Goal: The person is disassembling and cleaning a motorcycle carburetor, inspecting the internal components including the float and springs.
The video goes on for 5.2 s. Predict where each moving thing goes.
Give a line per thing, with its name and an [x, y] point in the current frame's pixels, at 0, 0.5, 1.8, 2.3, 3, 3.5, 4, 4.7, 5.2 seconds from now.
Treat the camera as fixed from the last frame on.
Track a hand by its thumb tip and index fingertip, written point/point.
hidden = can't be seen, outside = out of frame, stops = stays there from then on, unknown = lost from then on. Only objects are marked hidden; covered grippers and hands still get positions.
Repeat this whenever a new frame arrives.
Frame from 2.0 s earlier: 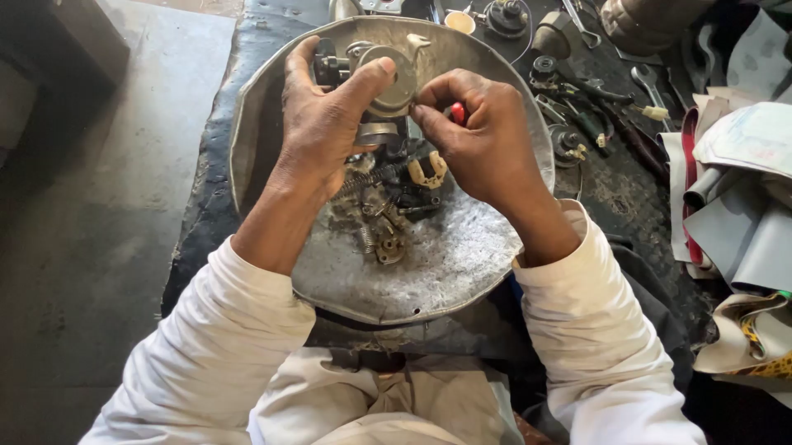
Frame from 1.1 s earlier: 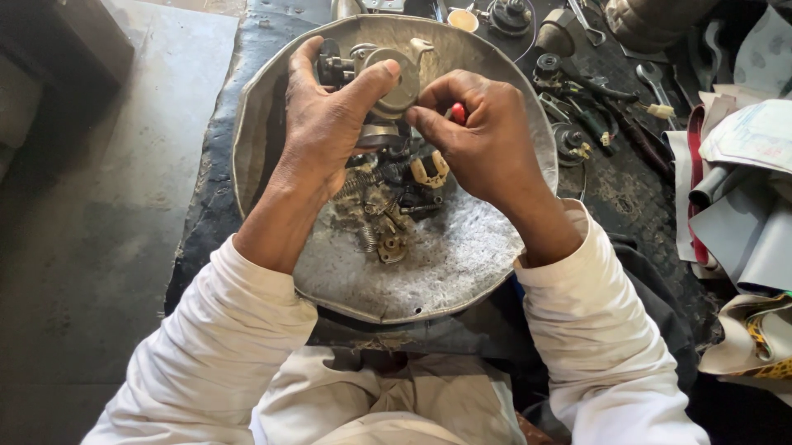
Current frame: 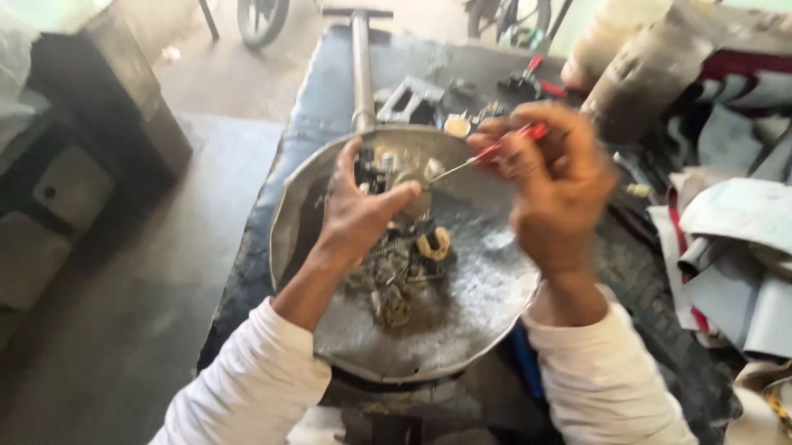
metal carburetor body: [390, 192] [395, 182] [397, 183] [397, 183] [399, 181] [402, 183] [406, 185] [373, 179] [397, 194]
round metal carburetor cap: [410, 198] [418, 194] [419, 197] [420, 197] [423, 195] hidden hidden [391, 176] [420, 194]
red-handled screwdriver: [485, 156] [455, 163] [448, 164] [448, 158] [485, 165] [458, 201] [463, 199] [462, 204] [462, 208]
left hand: [412, 189]/[357, 137] [423, 191]/[370, 139] [422, 194]/[369, 143] [423, 194]/[373, 144] [426, 194]/[371, 141] [443, 214]/[372, 131] [442, 218]/[375, 134] [392, 170]/[339, 145] [416, 183]/[379, 154]
right hand: [513, 133]/[519, 114] [479, 153]/[487, 143] [472, 166]/[481, 135] [483, 157]/[491, 119] [528, 153]/[539, 115] [426, 192]/[429, 188] [428, 194]/[432, 192] [437, 289]/[437, 271] [413, 224]/[428, 165]

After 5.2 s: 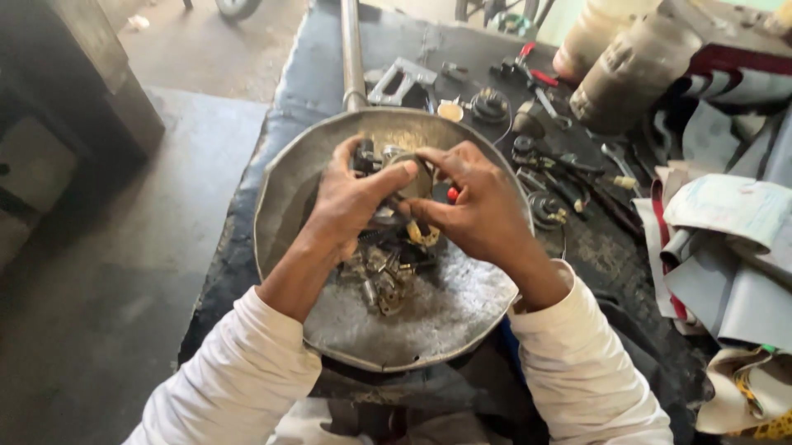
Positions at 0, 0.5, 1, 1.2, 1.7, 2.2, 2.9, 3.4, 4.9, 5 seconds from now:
metal carburetor body: [386, 179] [383, 182] [314, 144] [322, 148] [345, 167] [406, 225] [444, 263] stops
round metal carburetor cap: [410, 179] [436, 145] [408, 266] [418, 272] stops
long coil spring: hidden hidden [354, 244] [379, 232] [458, 195] [560, 300] [533, 255] [496, 283] [495, 337] [510, 335]
red-handled screwdriver: [453, 194] [487, 174] [496, 184] [499, 187] [508, 197] [600, 330] [574, 296] [573, 327] hidden hidden
dark grey cloth rag: [621, 341] [621, 341] [621, 341] [621, 341] [621, 341] [621, 341] [621, 341] [621, 341] [586, 367] [594, 369]
left hand: [407, 168]/[367, 136] [357, 141]/[360, 144] [286, 112]/[279, 113] [297, 113]/[298, 114] [337, 120]/[327, 113] [375, 181]/[356, 169] [374, 196]/[346, 174] [450, 301]/[450, 277] [503, 292]/[513, 283] [524, 292]/[540, 287]
right hand: [403, 210]/[418, 150] [429, 174]/[446, 131] [424, 282]/[412, 236] [383, 246]/[378, 223] [464, 189]/[463, 153] [607, 292]/[570, 207] [558, 262]/[562, 233] [557, 289]/[543, 263] [609, 364]/[642, 352] [628, 359]/[643, 350]

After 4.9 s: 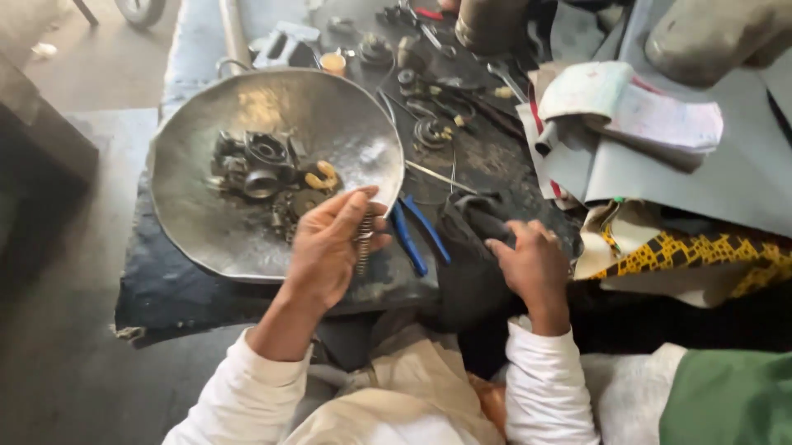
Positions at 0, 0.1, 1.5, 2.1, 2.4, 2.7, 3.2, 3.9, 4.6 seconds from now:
long coil spring: [365, 241] [376, 235] [392, 212] [402, 233] [392, 209] [391, 188] [383, 203] [372, 220] [363, 223]
red-handled screwdriver: hidden hidden hidden hidden hidden [457, 246] [457, 242] [436, 230] [440, 228]
dark grey cloth rag: [476, 253] [479, 252] [430, 254] [436, 264] [456, 233] [475, 211] stops
left hand: [355, 198]/[369, 190] [372, 193]/[392, 187] [370, 166]/[398, 166] [394, 180]/[414, 178] [363, 171]/[383, 163] [350, 176]/[359, 164] [337, 210]/[331, 185] [352, 235]/[352, 213] [339, 239]/[340, 218]
right hand: [493, 244]/[518, 227] [501, 234]/[514, 224] [454, 203]/[452, 184] [430, 197]/[430, 172] [481, 160]/[498, 135] [419, 230]/[432, 195] [427, 217]/[424, 197] [393, 229]/[392, 211] [399, 225]/[394, 209]

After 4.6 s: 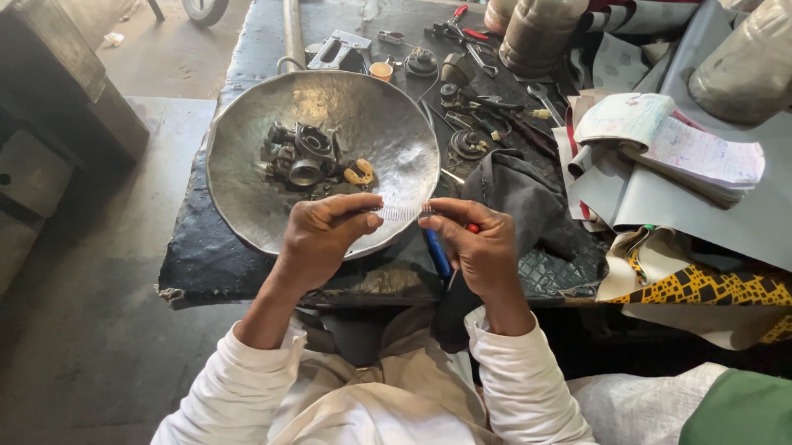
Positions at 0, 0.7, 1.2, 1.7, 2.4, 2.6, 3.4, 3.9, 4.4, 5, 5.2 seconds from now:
metal carburetor body: [303, 156] [303, 156] [303, 156] [303, 156] [303, 156] [303, 156] [303, 156] [317, 150] [306, 137] [240, 189] [235, 194]
long coil spring: [401, 214] [399, 221] [392, 223] [390, 224] [395, 217] [391, 221] [443, 196] [441, 181] [435, 172] [301, 183] [288, 178]
red-handled screwdriver: [471, 230] [465, 238] [443, 240] [439, 238] [467, 232] [444, 234] [494, 243] [490, 237] [494, 216] [404, 184] [384, 184]
left hand: [377, 224]/[380, 205] [382, 233]/[386, 213] [389, 235]/[393, 216] [387, 235]/[391, 218] [371, 228]/[374, 210] [381, 232]/[385, 215] [263, 149]/[274, 145] [327, 181]/[295, 100] [308, 183]/[286, 108] [293, 228]/[228, 143] [288, 235]/[225, 150]
right hand: [434, 221]/[431, 205] [425, 228]/[421, 215] [405, 234]/[404, 218] [401, 232]/[400, 219] [427, 223]/[426, 212] [404, 230]/[403, 220] [477, 204]/[476, 190] [485, 185]/[484, 175] [479, 169]/[478, 159] [351, 182]/[351, 158] [333, 181]/[332, 154]

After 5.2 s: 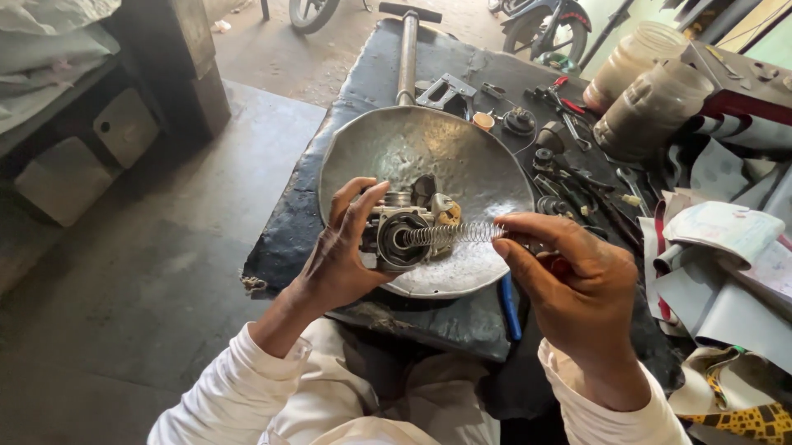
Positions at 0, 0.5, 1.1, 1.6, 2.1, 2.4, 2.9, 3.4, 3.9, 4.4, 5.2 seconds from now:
metal carburetor body: [398, 234] [395, 229] [378, 214] [378, 216] [376, 217] [380, 225] [390, 226] [393, 230] stops
round metal carburetor cap: [434, 237] [434, 237] [434, 237] [436, 240] [493, 213] [487, 247] [492, 222] [491, 201] [482, 194] [464, 185] [461, 181]
long coil spring: [455, 232] [415, 226] [394, 188] [395, 190] [386, 185] [387, 194] [405, 204] [416, 207] [426, 217] [425, 217] [418, 213]
red-handled screwdriver: [557, 266] hidden hidden hidden [514, 259] [500, 303] [510, 265] [513, 259] [513, 241] [498, 237] [490, 231]
left hand: [402, 272]/[385, 185] [404, 267]/[376, 181] [399, 257]/[361, 174] [397, 251]/[357, 172] [395, 254]/[355, 174] [398, 259]/[359, 179] [403, 262]/[364, 178] [409, 271]/[379, 183] [410, 273]/[381, 189] [411, 274]/[391, 194] [411, 275]/[387, 194]
right hand: [499, 247]/[509, 223] [421, 236]/[414, 207] [462, 209]/[460, 195] [431, 263]/[433, 222] [517, 219]/[485, 197] [543, 248]/[474, 229] [531, 226]/[491, 208] [516, 215]/[488, 178] [506, 206]/[478, 172] [480, 193]/[461, 162] [475, 189]/[452, 162]

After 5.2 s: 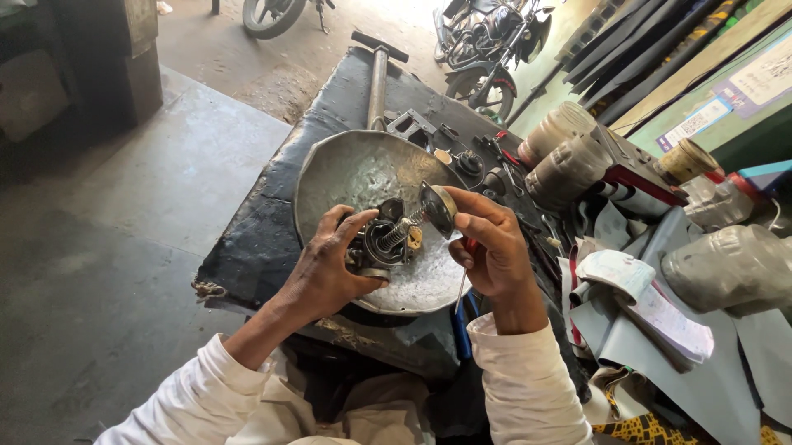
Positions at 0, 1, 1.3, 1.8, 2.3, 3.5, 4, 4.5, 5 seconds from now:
metal carburetor body: [377, 246] [374, 248] [375, 251] [376, 248] [369, 247] [386, 247] [395, 236] [380, 161] [391, 163]
round metal carburetor cap: [438, 209] [428, 215] [416, 224] [402, 232] [390, 241] [405, 253] [401, 248] [396, 177] [403, 183]
long coil spring: [401, 231] [397, 233] [392, 236] [387, 242] hidden hidden hidden hidden hidden
red-handled screwdriver: [469, 253] [466, 241] [465, 237] [451, 240] hidden [443, 271] hidden hidden hidden
left hand: [385, 288]/[376, 209] [379, 292]/[369, 213] [379, 290]/[366, 217] [382, 287]/[365, 217] [383, 286]/[363, 217] [394, 286]/[391, 220] [402, 260]/[399, 226] [396, 188]/[377, 116] [402, 193]/[388, 121]
right hand: [463, 216]/[442, 190] [443, 231]/[433, 197] [421, 246]/[424, 203] [405, 254]/[404, 210] [394, 263]/[394, 219] [396, 282]/[412, 231] [420, 271]/[449, 210] [437, 251]/[436, 245] [402, 267]/[408, 270]

